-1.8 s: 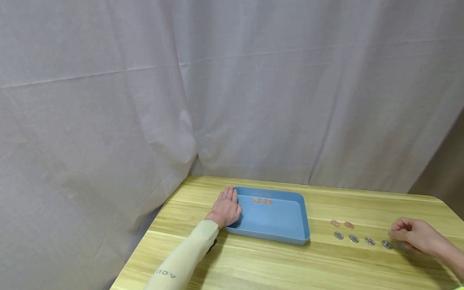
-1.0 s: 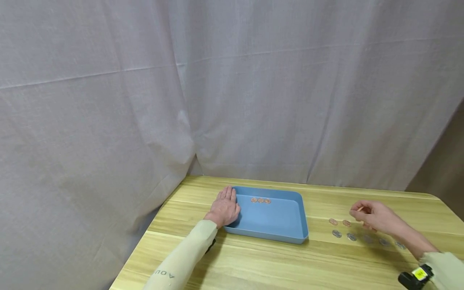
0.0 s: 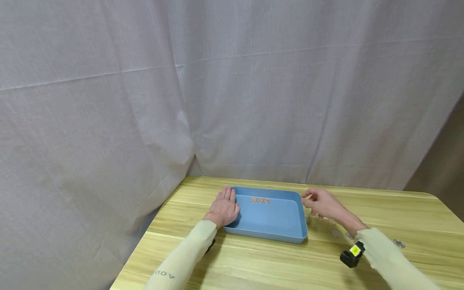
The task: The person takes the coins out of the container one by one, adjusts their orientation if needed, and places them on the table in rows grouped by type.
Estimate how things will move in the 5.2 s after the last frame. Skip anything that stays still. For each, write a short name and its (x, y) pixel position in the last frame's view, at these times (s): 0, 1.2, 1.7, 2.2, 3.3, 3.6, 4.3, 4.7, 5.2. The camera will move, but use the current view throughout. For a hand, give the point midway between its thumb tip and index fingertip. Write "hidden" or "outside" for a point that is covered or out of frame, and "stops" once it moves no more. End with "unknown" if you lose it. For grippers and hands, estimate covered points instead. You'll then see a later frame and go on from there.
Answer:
copper coin: (267, 201) (267, 201) (267, 201) (267, 201) (268, 202) (268, 202) (272, 200) (277, 199) (289, 198)
right hand: (308, 199) (279, 198) (274, 200) (273, 200) (275, 202) (276, 202) (278, 199) (283, 197) (295, 197)

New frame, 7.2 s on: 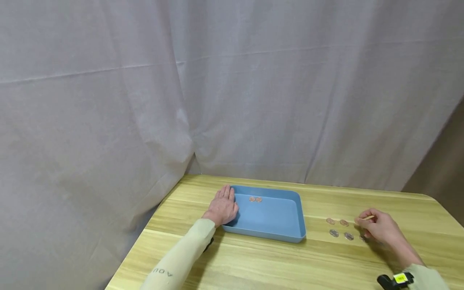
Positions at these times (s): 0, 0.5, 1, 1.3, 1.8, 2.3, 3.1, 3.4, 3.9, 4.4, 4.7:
right hand: (364, 219) (367, 223) (367, 224) (372, 218) (356, 210) (333, 201) (302, 196) (293, 195) (279, 195) (270, 195) (267, 197)

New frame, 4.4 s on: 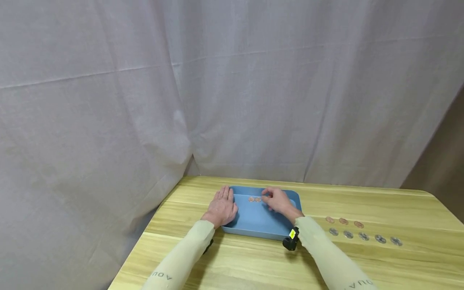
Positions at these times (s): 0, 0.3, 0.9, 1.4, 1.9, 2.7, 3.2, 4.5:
copper coin: (258, 199) (258, 199) (258, 200) (257, 200) (255, 201) (256, 202) (261, 203) (305, 199)
right hand: (269, 195) (266, 197) (264, 199) (266, 200) (264, 200) (264, 202) (266, 202) (309, 197)

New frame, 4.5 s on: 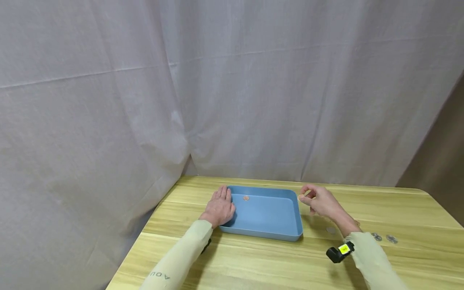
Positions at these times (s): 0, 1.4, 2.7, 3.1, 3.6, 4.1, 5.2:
copper coin: (302, 197) (352, 214) (371, 224) stops
right hand: (306, 196) (356, 212) (374, 221) (377, 219) (375, 203) (351, 196) (295, 191)

